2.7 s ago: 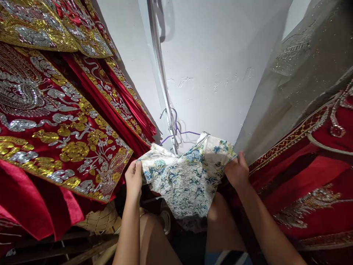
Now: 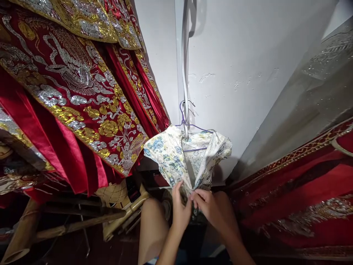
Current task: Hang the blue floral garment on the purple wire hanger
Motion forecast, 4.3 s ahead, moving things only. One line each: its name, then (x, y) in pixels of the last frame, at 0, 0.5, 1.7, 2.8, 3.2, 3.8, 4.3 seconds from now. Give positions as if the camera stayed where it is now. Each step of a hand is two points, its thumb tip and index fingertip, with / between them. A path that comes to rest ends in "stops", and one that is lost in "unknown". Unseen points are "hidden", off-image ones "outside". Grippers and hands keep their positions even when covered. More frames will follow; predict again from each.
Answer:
blue floral garment: (186, 163) (189, 166) (189, 163) (207, 204) (204, 200) (203, 187) (187, 178)
left hand: (186, 194)/(181, 183) (195, 189)/(195, 195) (147, 145)/(151, 148) (211, 186)/(212, 181) (195, 195)/(197, 201) (190, 192)/(184, 197) (157, 159)/(157, 163)
right hand: (192, 194)/(195, 205) (197, 157)/(196, 163) (192, 168)/(193, 176) unknown

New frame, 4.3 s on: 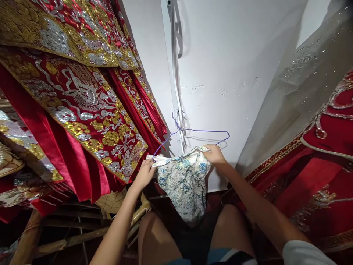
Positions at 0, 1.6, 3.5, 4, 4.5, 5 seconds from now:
blue floral garment: (185, 182) (189, 174) (196, 175) (191, 179) (178, 179) (179, 180)
purple wire hanger: (185, 138) (181, 134) (203, 136) (189, 146) (182, 149) (184, 145)
left hand: (156, 165)/(156, 169) (151, 151)/(153, 151) unknown
right hand: (201, 151)/(207, 155) (217, 143)/(213, 145) (242, 147)/(240, 147) (227, 155)/(225, 156) (226, 174)/(224, 177) (183, 197)/(191, 203)

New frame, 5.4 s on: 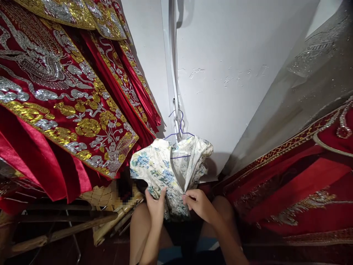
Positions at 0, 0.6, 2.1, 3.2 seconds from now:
blue floral garment: (172, 173) (179, 167) (184, 176) (181, 189)
left hand: (165, 187)/(153, 182) (182, 195)/(182, 201) (158, 172)/(158, 171) (157, 197)/(160, 201)
right hand: (182, 195)/(186, 207) (184, 160)/(182, 166) (191, 177)/(191, 185) (192, 153)/(187, 150)

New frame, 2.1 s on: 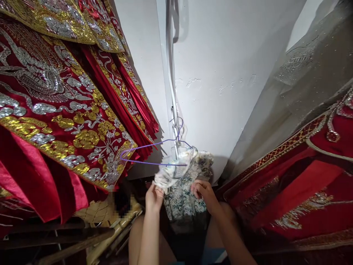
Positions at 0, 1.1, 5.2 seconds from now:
blue floral garment: (185, 184) (183, 198) hidden
left hand: (158, 182)/(158, 180) (159, 209)/(161, 213) unknown
right hand: (193, 185)/(193, 193) (192, 160)/(187, 157) (198, 179)/(194, 173)

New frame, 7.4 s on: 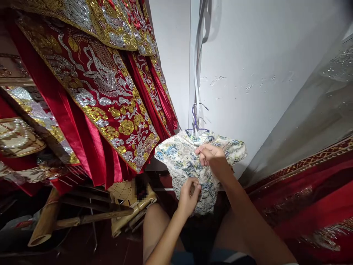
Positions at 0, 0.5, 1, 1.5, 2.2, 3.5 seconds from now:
blue floral garment: (197, 166) (196, 163) (206, 158) (215, 192) (191, 189) (199, 183)
purple wire hanger: (195, 131) (195, 131) (195, 131) (195, 131) (195, 131) (206, 138)
left hand: (199, 183)/(199, 181) (189, 135)/(192, 137) (170, 165)/(168, 168) (204, 169)/(204, 173) (172, 185)/(168, 193) (163, 161)/(161, 170)
right hand: (200, 148)/(197, 153) (201, 154)/(200, 160) (207, 174)/(206, 181) (210, 172)/(199, 179) (205, 154)/(206, 157) (219, 159)/(226, 161)

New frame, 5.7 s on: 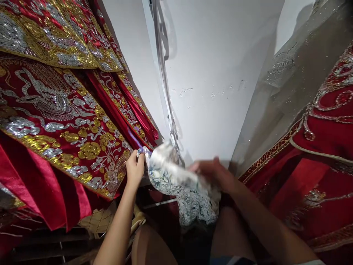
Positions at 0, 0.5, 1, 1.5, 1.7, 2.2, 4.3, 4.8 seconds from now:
blue floral garment: (185, 185) (162, 206) (176, 173) (171, 182) (170, 183) (173, 176) (188, 174) (190, 202)
purple wire hanger: (141, 148) (157, 142) (175, 135) (173, 147) stops
right hand: (209, 155)/(187, 167) (212, 165)/(208, 169) unknown

